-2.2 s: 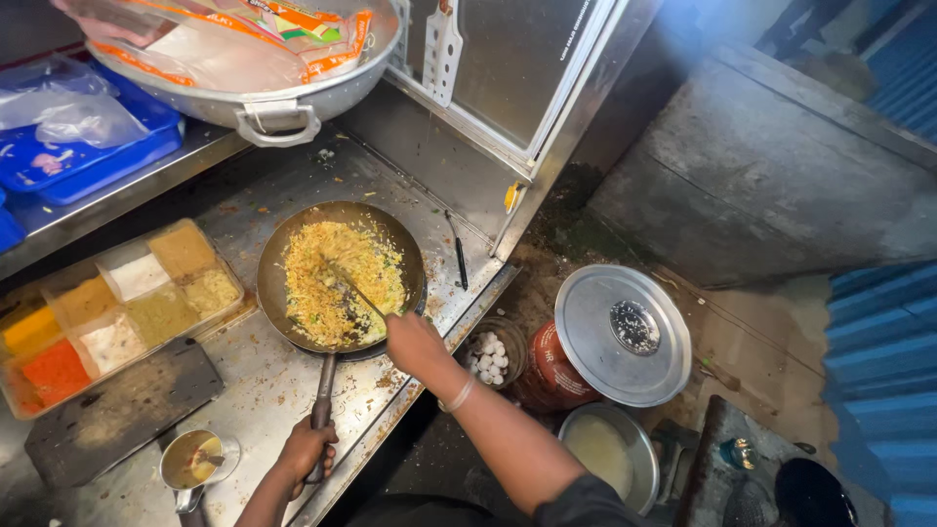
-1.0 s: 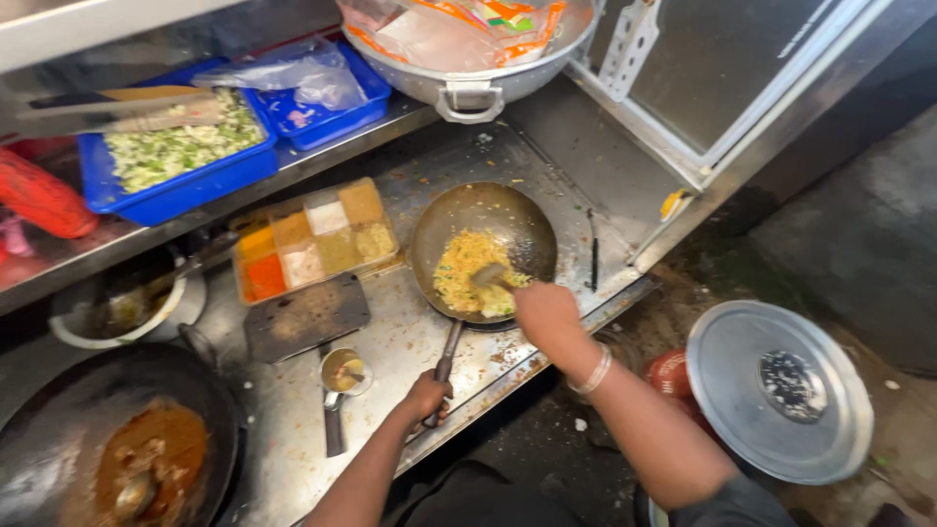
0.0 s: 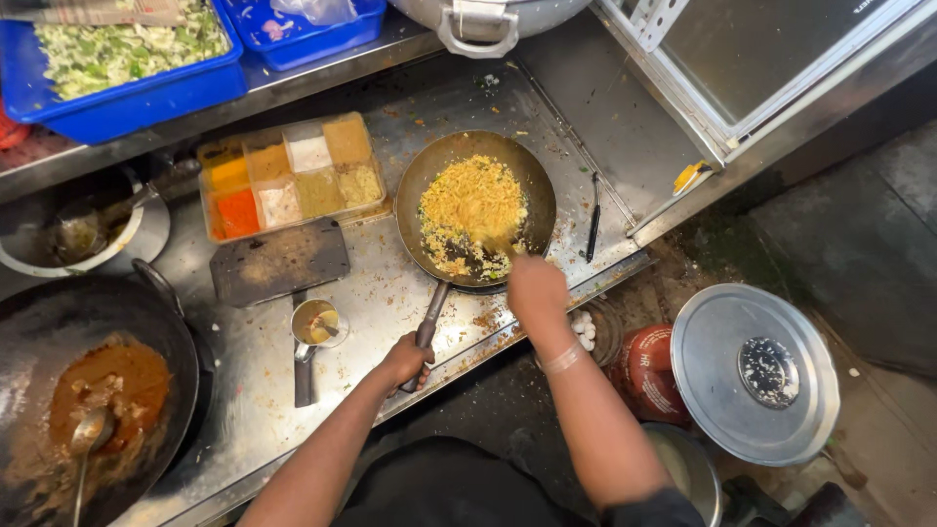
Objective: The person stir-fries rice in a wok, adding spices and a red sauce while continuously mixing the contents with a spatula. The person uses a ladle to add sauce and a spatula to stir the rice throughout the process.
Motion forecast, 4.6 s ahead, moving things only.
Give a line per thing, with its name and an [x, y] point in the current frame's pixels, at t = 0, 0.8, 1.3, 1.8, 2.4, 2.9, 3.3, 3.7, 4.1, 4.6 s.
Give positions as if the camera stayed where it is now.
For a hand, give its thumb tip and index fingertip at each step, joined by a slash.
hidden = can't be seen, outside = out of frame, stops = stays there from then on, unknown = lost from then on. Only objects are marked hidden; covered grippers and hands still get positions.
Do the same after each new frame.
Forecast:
small wok with long handle: [474, 208] [468, 207] [506, 142] [484, 221] [476, 193] stops
long metal spatula: [507, 250] [478, 285] [604, 213] [574, 242] [509, 248] [481, 238] [505, 269] stops
red squeeze bottle with dark stains: [7, 129] [7, 129] [7, 129] [7, 129] [7, 129] outside outside [472, 241] [516, 229] [528, 227]
left hand: [430, 355]/[427, 348] [437, 340]/[437, 337] [485, 261]/[467, 273] [440, 344]/[444, 340] [420, 325]/[413, 329] outside [34, 144]/outside [410, 292]/[411, 278] [389, 339]/[391, 335] [386, 337]/[388, 332]
right hand: [519, 271]/[516, 263] [498, 322]/[497, 299] [601, 296]/[606, 279] [606, 294]/[606, 274] [525, 294]/[539, 272] [475, 254]/[493, 243] [398, 299]/[410, 267] [479, 284]/[498, 229] [525, 238]/[531, 216] [532, 256]/[538, 220]

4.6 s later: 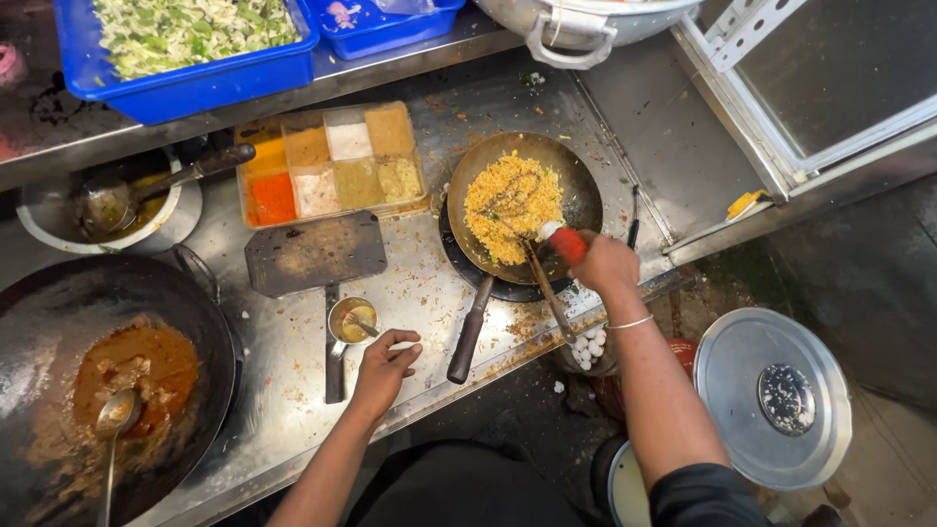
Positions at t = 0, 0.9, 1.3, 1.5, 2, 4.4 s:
long metal spatula: [548, 293] [548, 293] [548, 293] [548, 293] [548, 293] [546, 248]
red squeeze bottle with dark stains: [570, 244] [133, 209] [36, 80] stops
bright red squeeze bottle: outside outside outside outside [386, 263] hidden
left hand: [420, 347]/[421, 342] [200, 224]/[111, 206] [28, 100]/outside outside [396, 279]/[391, 267] [143, 214]/[118, 209]
right hand: [569, 274]/[578, 237] [422, 313]/[428, 289] [430, 330]/[436, 311] [434, 336]/[440, 317] [416, 316]/[440, 262] [573, 279]/[575, 277]

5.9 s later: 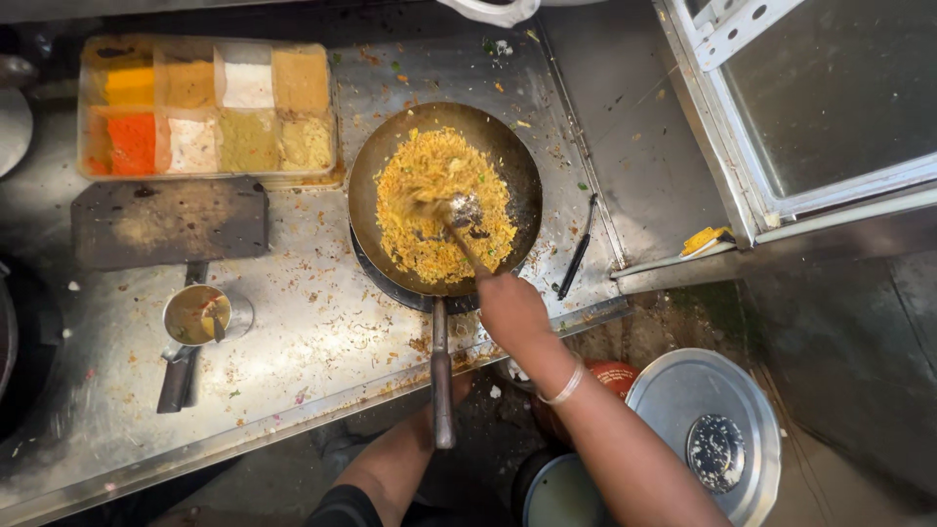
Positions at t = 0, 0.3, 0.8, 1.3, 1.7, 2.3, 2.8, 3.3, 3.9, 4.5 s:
small wok with long handle: [445, 199] [445, 199] [445, 199] [446, 203] [430, 196] [430, 198] [433, 197] [437, 196] [485, 184] [445, 234]
long metal spatula: [467, 250] [473, 297] [473, 234] [445, 269] [393, 254] [408, 288] [419, 244] [431, 244] [582, 344] [523, 369]
left hand: [487, 362]/[496, 348] [484, 360]/[494, 351] [448, 388]/[470, 400] [378, 368]/[374, 364] [338, 354]/[336, 350] [331, 355]/[331, 351] [327, 352]/[325, 349] [328, 351]/[329, 350] [392, 335]/[386, 341] [362, 377]/[371, 377]
right hand: [504, 301]/[495, 278] [521, 341]/[516, 330] [493, 291]/[494, 282] [472, 318]/[472, 313] [395, 295]/[399, 296] [434, 332]/[436, 320] [425, 287]/[429, 282] [417, 304]/[428, 281] [537, 442]/[551, 422] [526, 455]/[539, 431]

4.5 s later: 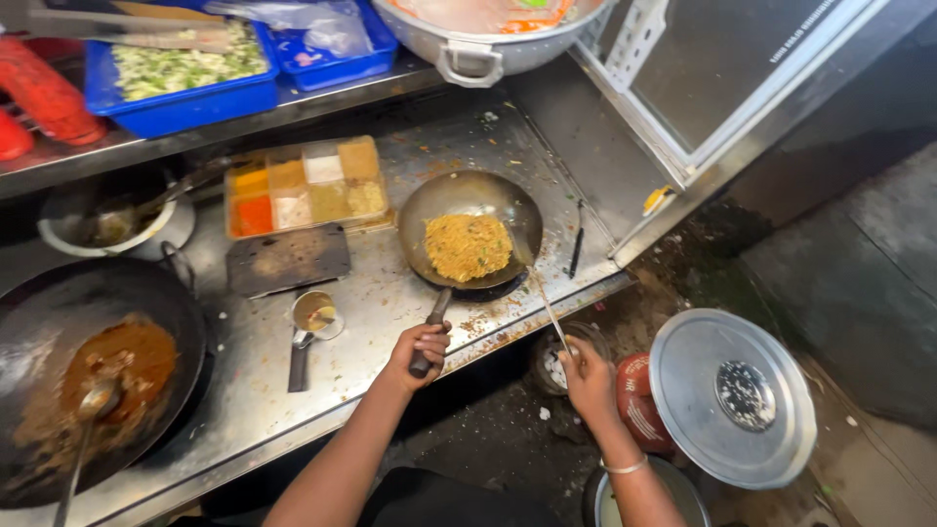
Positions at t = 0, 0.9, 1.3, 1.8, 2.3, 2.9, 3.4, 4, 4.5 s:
small wok with long handle: [470, 230] [463, 217] [462, 212] [461, 215] stops
long metal spatula: [543, 296] [460, 272] [482, 263] [446, 248] [477, 233] [466, 253] [446, 249] [466, 265] [460, 266]
left hand: [433, 327]/[439, 326] [418, 325]/[423, 338] [417, 322]/[422, 335] [421, 328]/[426, 340] stops
right hand: [560, 354]/[566, 337] [471, 284]/[472, 282] [477, 281]/[478, 278] [463, 286]/[461, 278] [490, 272]/[490, 270] [475, 272]/[476, 273] [469, 280]/[471, 278] [485, 280]/[487, 280] [457, 295]/[457, 295]

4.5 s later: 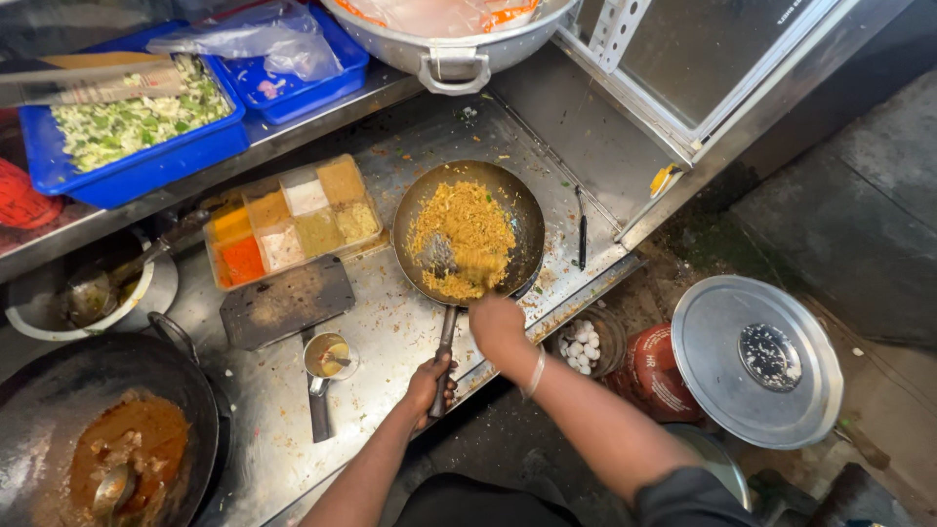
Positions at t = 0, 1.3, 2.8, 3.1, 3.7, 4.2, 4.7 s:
small wok with long handle: [467, 233] [472, 230] [496, 218] [482, 261] [475, 245] [462, 238] [457, 236]
long metal spatula: [482, 284] [483, 250] [615, 275] [620, 329] [536, 280] [464, 282] [481, 261]
left hand: [447, 354]/[454, 369] [450, 354]/[456, 368] [472, 330]/[472, 330] [443, 381]/[449, 379] [444, 380]/[451, 371] [443, 381]/[450, 376] [438, 376]/[441, 375]
right hand: [484, 315]/[483, 315] [492, 290]/[492, 289] [608, 345]/[604, 337] [623, 400]/[628, 387] [565, 294]/[561, 289] [496, 313]/[495, 303] [507, 302]/[506, 290]

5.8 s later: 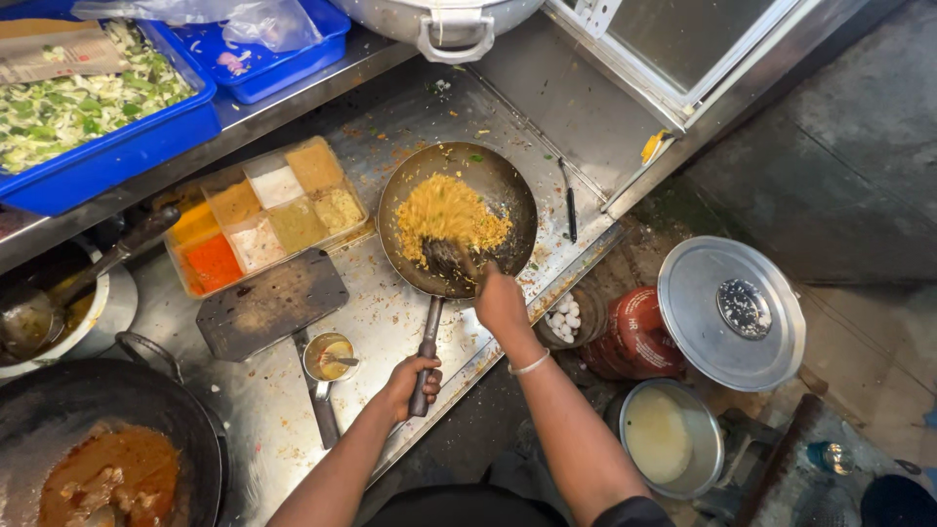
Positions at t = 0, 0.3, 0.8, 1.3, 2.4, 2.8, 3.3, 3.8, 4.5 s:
long metal spatula: [463, 262] [501, 269] [468, 265] [522, 309] [481, 248] [481, 231] [493, 270] [515, 261] [473, 277]
left hand: [439, 364]/[433, 364] [440, 364]/[435, 361] [443, 367]/[440, 365] [440, 367]/[442, 363] [422, 353]/[359, 342] [439, 356]/[426, 344] [448, 356]/[444, 355] [465, 356]/[460, 357] [466, 360]/[461, 359]
right hand: [491, 300]/[492, 284] [514, 299]/[514, 288] [492, 302]/[489, 295] [518, 364]/[512, 357] [502, 280]/[506, 282] [511, 280]/[506, 268] [510, 307]/[498, 278] [528, 283]/[523, 274] [495, 305]/[493, 297]

